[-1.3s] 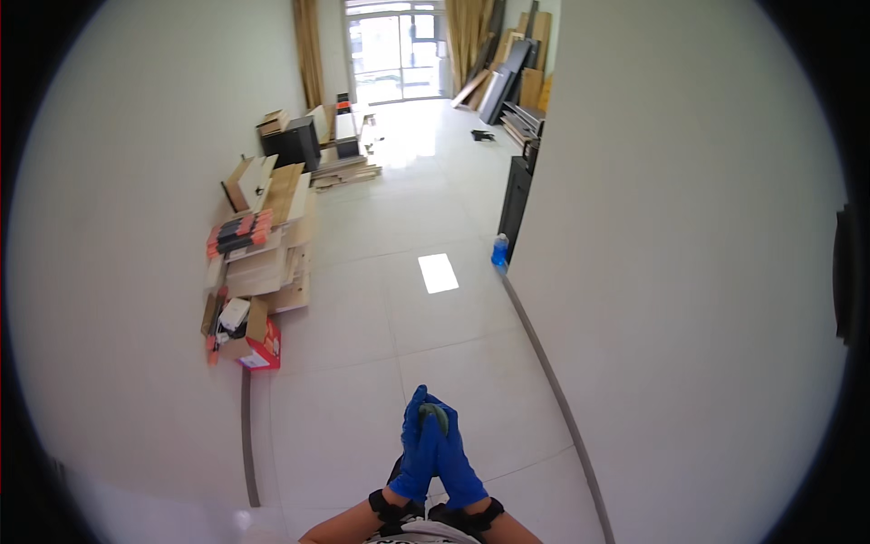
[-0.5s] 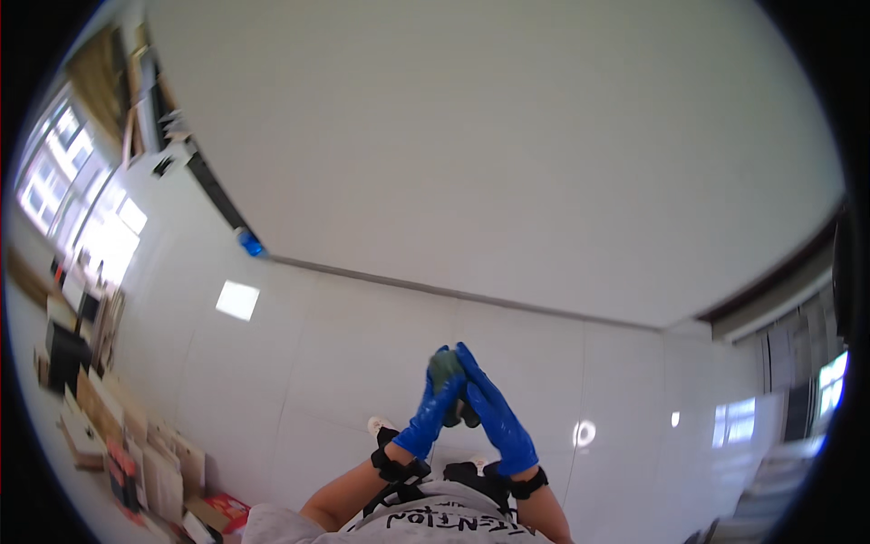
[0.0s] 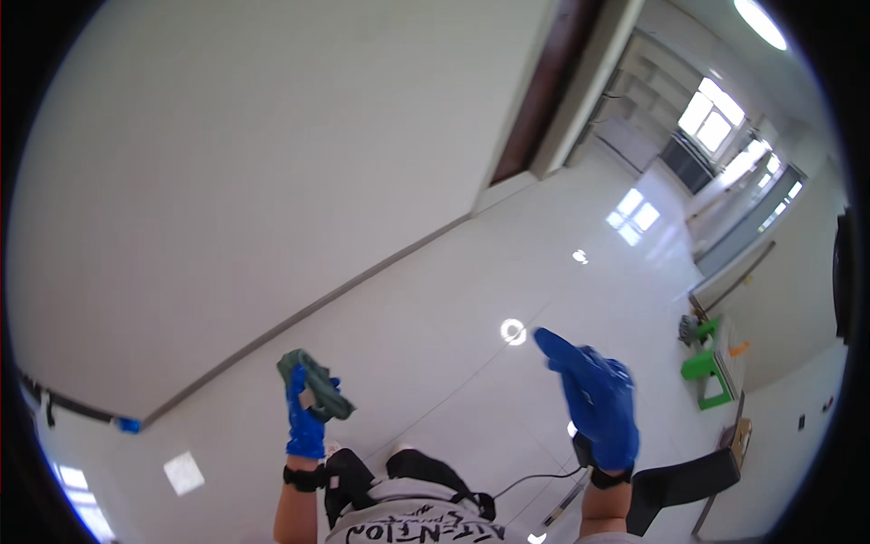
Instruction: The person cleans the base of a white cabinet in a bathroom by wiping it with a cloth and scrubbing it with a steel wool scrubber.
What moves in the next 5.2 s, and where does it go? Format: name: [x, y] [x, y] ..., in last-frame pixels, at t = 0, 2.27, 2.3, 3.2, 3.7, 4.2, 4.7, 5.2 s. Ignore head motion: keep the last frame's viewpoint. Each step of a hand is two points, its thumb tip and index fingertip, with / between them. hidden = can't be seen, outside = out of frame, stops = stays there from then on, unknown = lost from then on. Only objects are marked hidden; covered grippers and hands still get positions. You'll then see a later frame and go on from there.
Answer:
green cloth: [317, 382] [636, 251] [641, 254] [644, 201] [667, 197] [659, 182] [649, 170] [672, 179]
left hand: [294, 370]/[311, 362] [639, 238]/[634, 244] [645, 242]/[642, 247] [647, 186]/[638, 193] [668, 186]/[664, 192] [660, 169]/[655, 174] [649, 157]/[645, 159] [671, 167]/[670, 173]
right hand: [562, 368]/[552, 337] [673, 370]/[672, 363] [675, 369]/[675, 364] [696, 277]/[695, 274] [714, 303]/[711, 302] [691, 276]/[689, 277] [682, 237]/[679, 237] [693, 255]/[691, 259]

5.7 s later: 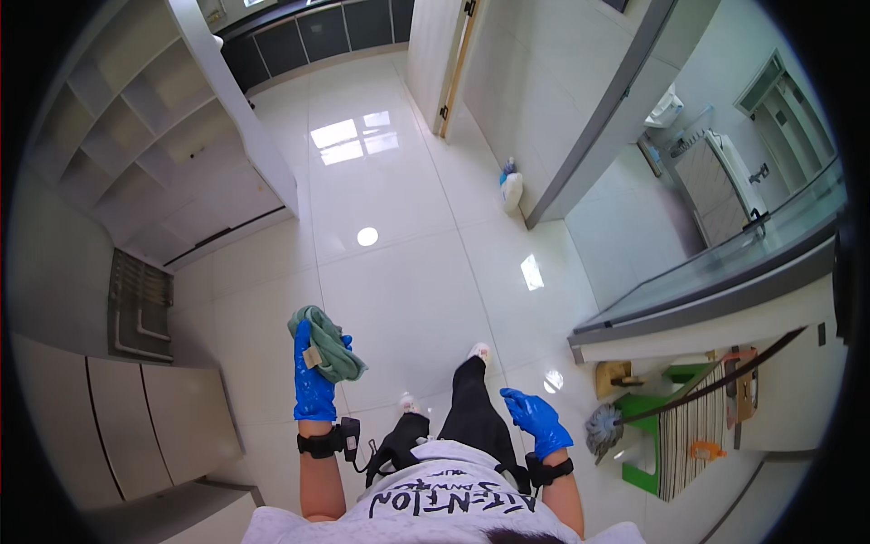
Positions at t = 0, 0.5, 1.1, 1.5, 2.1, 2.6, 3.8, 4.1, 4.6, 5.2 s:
green cloth: [329, 343] [384, 275] [428, 285] [441, 285] [449, 291] [438, 290] [487, 360] [493, 509] outside outside
left hand: [301, 330]/[317, 317] [365, 247]/[380, 249] [430, 254]/[430, 266] [444, 255]/[442, 266] [452, 262]/[448, 271] [440, 263]/[443, 271] [508, 355]/[513, 344] [517, 518]/[523, 502] outside outside
right hand: [507, 400]/[505, 393] [520, 355]/[520, 346] [520, 384]/[520, 381] [528, 381]/[529, 376] [541, 382]/[545, 375] [536, 399]/[544, 390] outside unknown

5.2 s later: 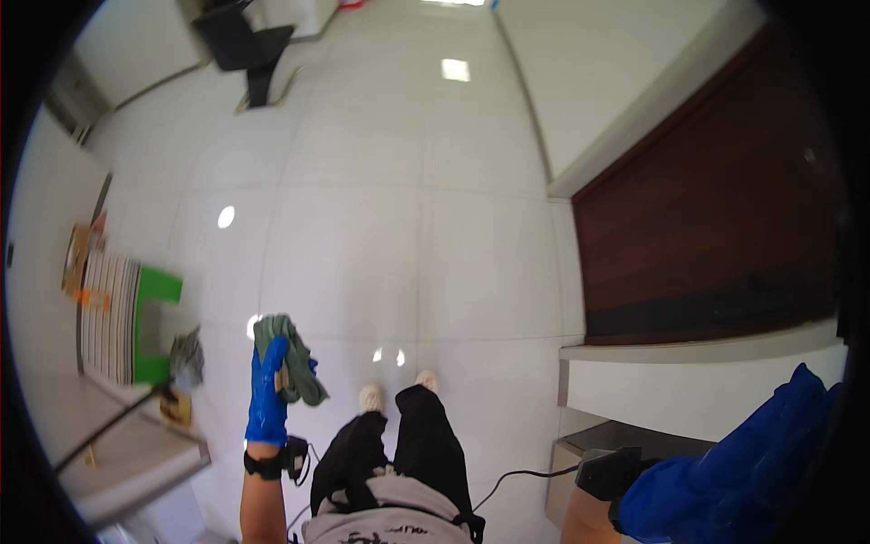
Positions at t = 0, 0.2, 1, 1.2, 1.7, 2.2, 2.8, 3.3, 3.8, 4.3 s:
green cloth: [295, 359] [372, 237] [398, 152] [411, 109] [438, 85] [403, 81] [405, 84] [400, 77] [441, 58] [529, 35]
left hand: [281, 340]/[289, 332] [358, 212]/[364, 220] [384, 130]/[389, 139] [403, 89]/[405, 98] [435, 70]/[433, 78] [392, 66]/[393, 75] [398, 71]/[400, 80] [394, 61]/[395, 72] [441, 47]/[440, 51] [530, 26]/[527, 30]
right hand: [723, 441]/[787, 358] [771, 244]/[797, 203] [733, 112]/[743, 95] [717, 64]/[726, 52] [702, 44]/[707, 35] outside [619, 17]/[623, 9] [628, 20]/[630, 14] [606, 66]/[610, 60] [652, 51]/[646, 42]

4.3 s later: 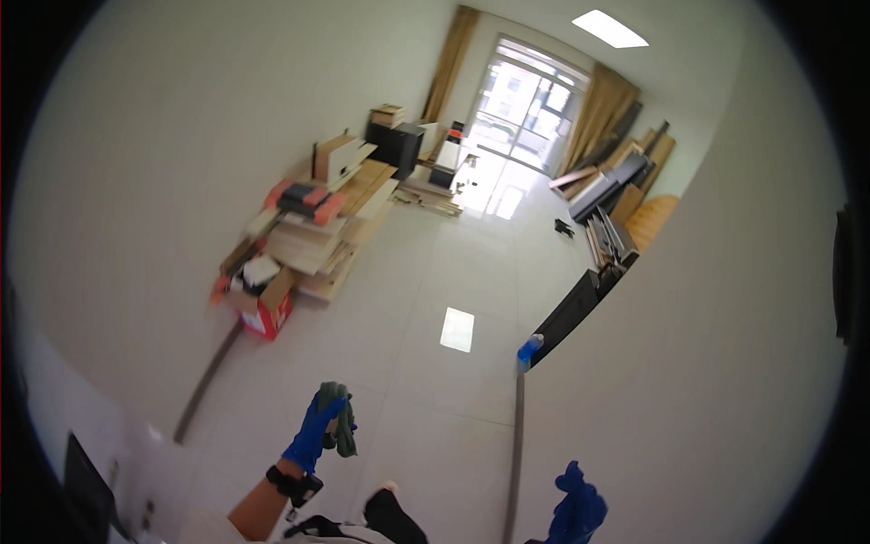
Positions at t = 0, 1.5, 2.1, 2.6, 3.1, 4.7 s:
green cloth: [339, 418] [462, 190] [503, 188] [515, 177] [526, 174] [523, 155]
left hand: [341, 400]/[345, 396] [462, 182]/[463, 188] [499, 179]/[503, 187] [512, 169]/[515, 177] [524, 165]/[524, 172] [521, 149]/[520, 153]
right hand: [577, 492]/[573, 470] [504, 236]/[502, 231] [514, 193]/[515, 189] [601, 157]/[600, 159] [600, 159]/[600, 159] unknown

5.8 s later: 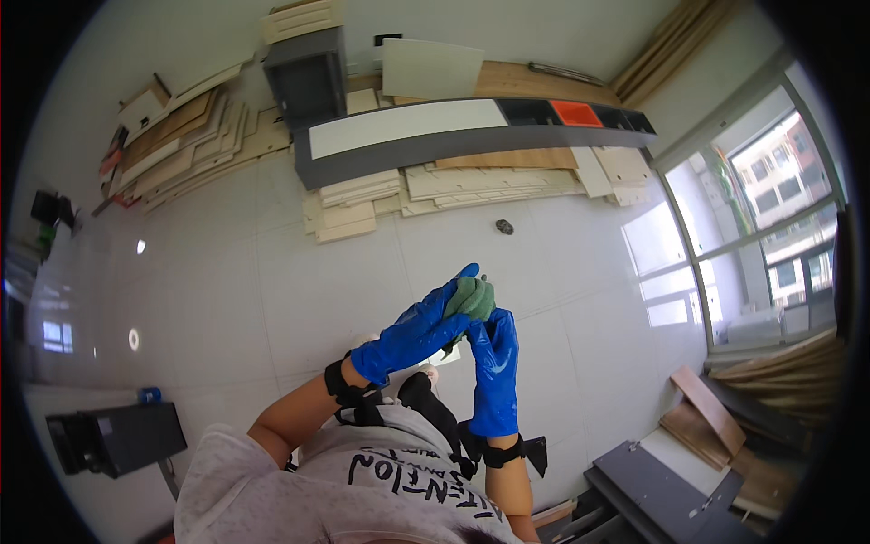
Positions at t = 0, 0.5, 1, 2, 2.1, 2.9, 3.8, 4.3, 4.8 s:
green cloth: [469, 301] [364, 267] [221, 254] [106, 236] [101, 235] [51, 256] [44, 285] [33, 302] [27, 310]
left hand: [465, 321]/[468, 273] [352, 271]/[345, 238] [178, 273]/[181, 264] [94, 302]/[96, 301] [89, 300]/[90, 299] [40, 306]/[40, 305] [40, 313]/[41, 322] [27, 318]/[27, 320] unknown
right hand: [471, 326]/[478, 326] [378, 285]/[378, 289] [285, 196]/[286, 206] [125, 169]/[126, 173] [120, 169]/[121, 172] [68, 201]/[68, 207] [44, 253]/[47, 253] [35, 278]/[37, 281] [29, 281]/[29, 283]

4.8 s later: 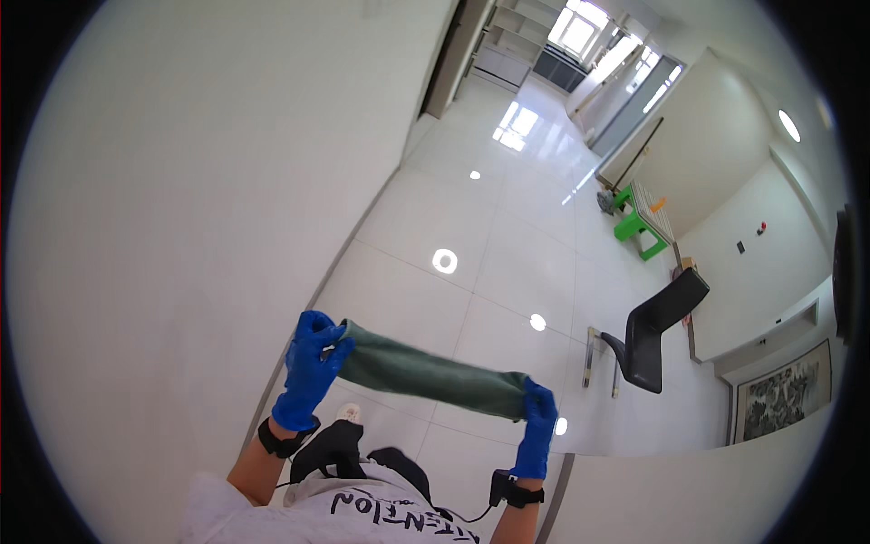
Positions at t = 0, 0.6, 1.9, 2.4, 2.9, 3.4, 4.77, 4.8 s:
green cloth: [434, 378] [480, 246] [535, 119] [539, 107] [554, 104] [554, 92] [573, 85] [573, 86]
left hand: [349, 341]/[342, 335] [430, 192]/[427, 193] [509, 107]/[510, 102] [508, 91]/[511, 91] [532, 91]/[529, 93] [551, 91]/[551, 94] [571, 83]/[573, 83] [571, 83]/[572, 83]
right hand: [532, 394]/[527, 389] [544, 283]/[546, 275] [567, 146]/[569, 137] [569, 124]/[568, 122] [582, 114]/[580, 115] [558, 95]/[558, 96] [575, 89]/[572, 83] [575, 90]/[571, 84]

